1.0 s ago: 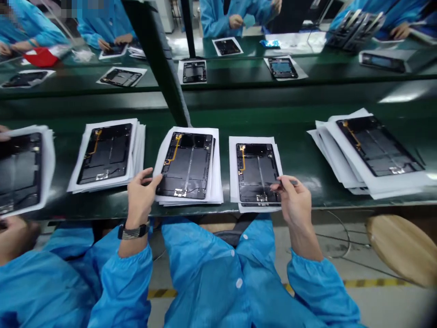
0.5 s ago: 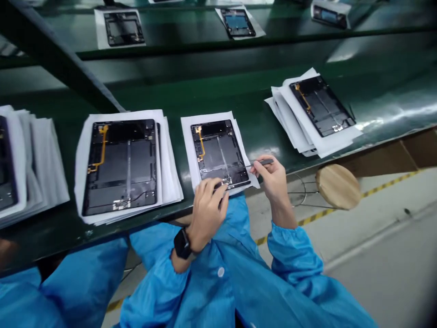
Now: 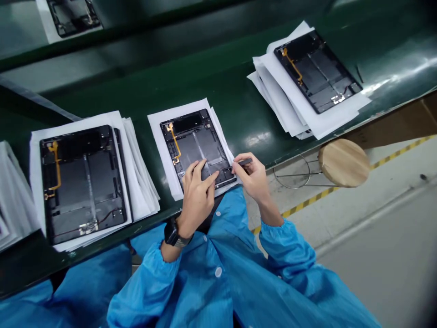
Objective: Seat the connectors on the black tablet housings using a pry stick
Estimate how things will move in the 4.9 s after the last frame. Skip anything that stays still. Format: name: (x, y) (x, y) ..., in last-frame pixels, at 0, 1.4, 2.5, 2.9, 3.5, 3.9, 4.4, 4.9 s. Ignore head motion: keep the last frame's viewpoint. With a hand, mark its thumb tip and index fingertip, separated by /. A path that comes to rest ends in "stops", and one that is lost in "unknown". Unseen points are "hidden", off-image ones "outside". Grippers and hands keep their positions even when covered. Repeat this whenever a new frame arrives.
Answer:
black pry stick: (243, 162) (232, 168) stops
left hand: (212, 182)/(220, 174) (226, 165)/(220, 137) (226, 165)/(220, 137) (225, 165)/(220, 138) (213, 177)/(213, 152) (211, 179)/(210, 156) (211, 180)/(207, 152) (212, 179)/(206, 153)
right hand: (233, 164)/(235, 163) (223, 172)/(222, 172) stops

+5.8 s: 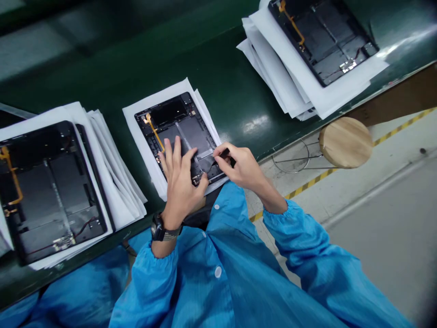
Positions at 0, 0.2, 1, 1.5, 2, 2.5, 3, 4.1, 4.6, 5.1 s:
left hand: (203, 174)/(200, 151) (204, 182)/(214, 170) (207, 182)/(214, 169) stops

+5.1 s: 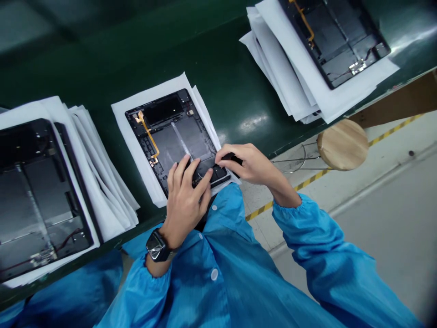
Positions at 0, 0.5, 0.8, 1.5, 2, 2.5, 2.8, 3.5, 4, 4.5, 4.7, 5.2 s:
black pry stick: (228, 157) (228, 156) (228, 155) (228, 156) (230, 155) (220, 170) (209, 183) (206, 183) (202, 185) (202, 186) (196, 188) (181, 187)
left hand: (205, 186)/(213, 171) (205, 186)/(214, 171) (205, 186)/(213, 171) (202, 189)/(212, 176) (197, 198)/(205, 185) (171, 215)/(172, 210) (172, 214)/(173, 213) (171, 206)/(176, 202) (171, 215)/(174, 213) (176, 212)/(181, 211) (167, 210)/(171, 211) (162, 199)/(163, 201)
right hand: (219, 161)/(217, 163) (219, 161)/(217, 163) (220, 161)/(218, 163) (220, 161)/(218, 163) (221, 160)/(218, 160) (208, 173)/(210, 172) (196, 186)/(198, 186) (193, 189)/(195, 188) (189, 191)/(191, 190) (189, 193)/(191, 192) (182, 196)/(184, 196) (169, 194)/(170, 196)

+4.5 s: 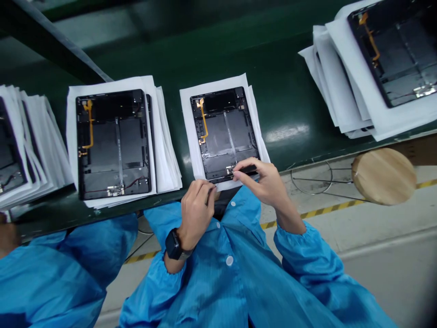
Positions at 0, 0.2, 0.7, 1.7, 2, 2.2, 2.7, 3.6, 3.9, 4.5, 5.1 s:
black pry stick: (247, 169) (241, 170) (227, 166) (222, 167) stops
left hand: (214, 189)/(217, 189) (209, 184)/(211, 186) (205, 174)/(203, 178) (208, 173)/(202, 175) stops
right hand: (234, 172)/(235, 173) (228, 173)/(229, 174) (217, 170)/(217, 172) (217, 168)/(216, 171) (214, 166)/(213, 171) stops

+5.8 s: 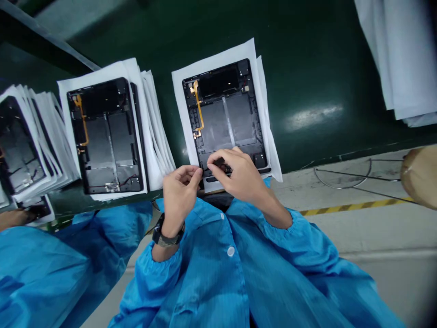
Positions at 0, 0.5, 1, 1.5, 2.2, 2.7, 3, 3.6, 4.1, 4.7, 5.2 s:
black pry stick: (218, 162) (219, 162) (219, 162) (239, 158) (239, 158) (237, 164) (239, 165) (239, 172) (239, 172) (247, 171) (240, 172)
left hand: (204, 168)/(202, 172) (201, 169)/(202, 172) (200, 169)/(201, 172) (199, 171)/(200, 170) (213, 186)/(218, 172) stops
right hand: (212, 164)/(211, 169) (209, 165)/(209, 168) (208, 164)/(209, 166) (228, 160)/(227, 160) (228, 161)/(227, 162) (228, 165)/(225, 165) (229, 164)/(226, 164) (231, 168)/(227, 168) (231, 169)/(227, 169) (237, 168)/(233, 166) (233, 169)/(228, 170)

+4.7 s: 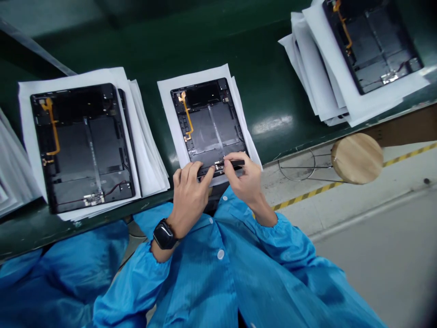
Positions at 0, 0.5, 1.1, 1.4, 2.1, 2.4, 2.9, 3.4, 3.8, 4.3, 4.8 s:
black pry stick: (236, 163) (231, 164) (222, 167) (273, 147) (280, 137) (265, 150) (234, 173) (129, 169) (128, 167) (122, 149) (225, 128)
black tablet housing with orange flex cable: (208, 127) (208, 127) (208, 127) (208, 127) (208, 127) (212, 124) (183, 112) (41, 150) (72, 170) (67, 157) (73, 155)
white protective sheet: (173, 128) (173, 128) (173, 128) (173, 128) (173, 128) (169, 123) (116, 109) outside outside outside outside
left hand: (204, 182)/(213, 169) (204, 183)/(213, 168) (204, 182)/(214, 169) (191, 181)/(181, 163) (190, 162)/(192, 171) (188, 150)/(184, 149) (132, 144)/(129, 147) outside (22, 211)/(39, 198) (23, 202)/(33, 199) (161, 175)/(151, 164)
right hand: (228, 162)/(225, 160) (224, 163)/(220, 164) (218, 165)/(212, 167) (261, 144)/(260, 144) (270, 132)/(264, 147) (252, 143)/(254, 157) (232, 140)/(221, 158) (90, 154)/(129, 159) (100, 175)/(119, 174) (105, 158)/(114, 160) (212, 119)/(207, 131)

